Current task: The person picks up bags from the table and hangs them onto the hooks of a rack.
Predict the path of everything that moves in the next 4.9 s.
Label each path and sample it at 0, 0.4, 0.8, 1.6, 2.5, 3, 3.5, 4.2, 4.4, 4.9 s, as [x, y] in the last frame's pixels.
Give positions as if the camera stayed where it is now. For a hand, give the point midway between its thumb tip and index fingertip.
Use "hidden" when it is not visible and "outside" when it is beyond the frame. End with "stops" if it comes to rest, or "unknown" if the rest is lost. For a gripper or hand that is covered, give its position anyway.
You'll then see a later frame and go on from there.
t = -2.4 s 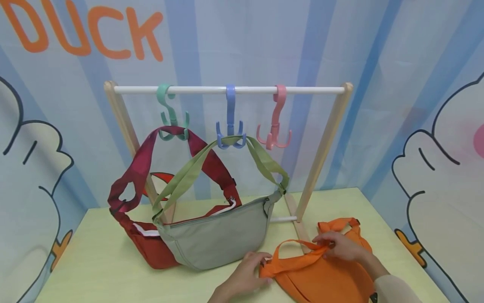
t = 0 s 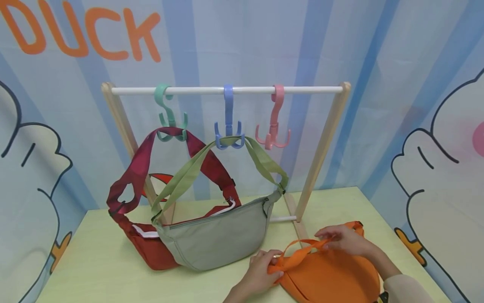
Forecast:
orange shoulder bag: [330, 275] [329, 274] [327, 274] [323, 273] [315, 271] [310, 270] [307, 269] [304, 268] [304, 267] [301, 264]
left hand: [280, 255] [279, 252] [277, 247] [273, 239] [271, 227] [268, 220] [268, 215] [267, 210] [267, 209] [267, 205]
right hand: [314, 234] [314, 231] [315, 227] [314, 220] [315, 212] [317, 210] [318, 211] [314, 207] [314, 205] [315, 199]

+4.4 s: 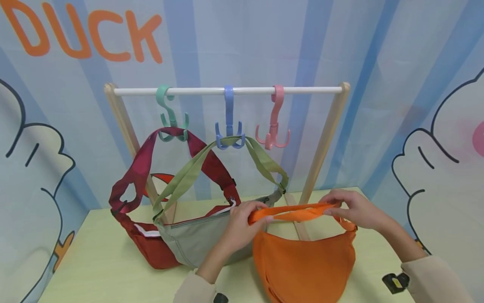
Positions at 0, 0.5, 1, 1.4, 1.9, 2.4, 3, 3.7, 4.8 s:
orange shoulder bag: [304, 266] [301, 264] [299, 261] [297, 257] [293, 248] [289, 239] [286, 234] [283, 228] [275, 217]
left hand: [268, 209] [267, 205] [267, 198] [266, 193] [266, 188] [264, 183] [263, 179] [261, 170] [254, 155]
right hand: [314, 204] [315, 198] [315, 188] [314, 182] [313, 175] [314, 170] [312, 166] [311, 158] [304, 142]

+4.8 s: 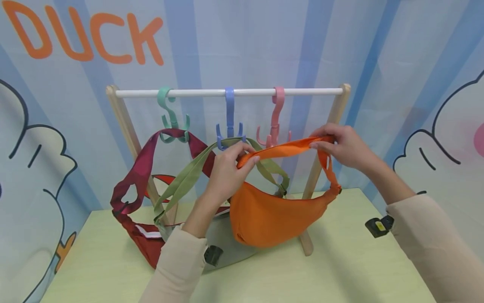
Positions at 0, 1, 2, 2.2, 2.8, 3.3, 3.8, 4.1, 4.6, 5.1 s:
orange shoulder bag: [276, 218] [271, 210] stops
left hand: [254, 156] [251, 146] [249, 138] [249, 136] [247, 135] [245, 134] [246, 135] [246, 135] [247, 136] [250, 139]
right hand: [304, 143] [303, 134] [303, 126] [302, 125] [299, 124] [297, 122] stops

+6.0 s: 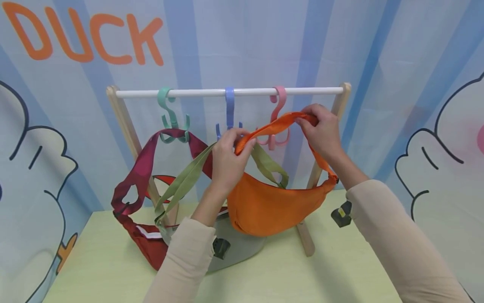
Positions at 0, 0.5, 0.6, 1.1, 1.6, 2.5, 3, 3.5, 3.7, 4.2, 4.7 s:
orange shoulder bag: [272, 208] [272, 210] [272, 211] [272, 214] [271, 215] [270, 220] stops
right hand: [293, 119] [293, 123] [294, 124] [295, 130] [295, 135] [295, 142] [294, 142] [295, 139] stops

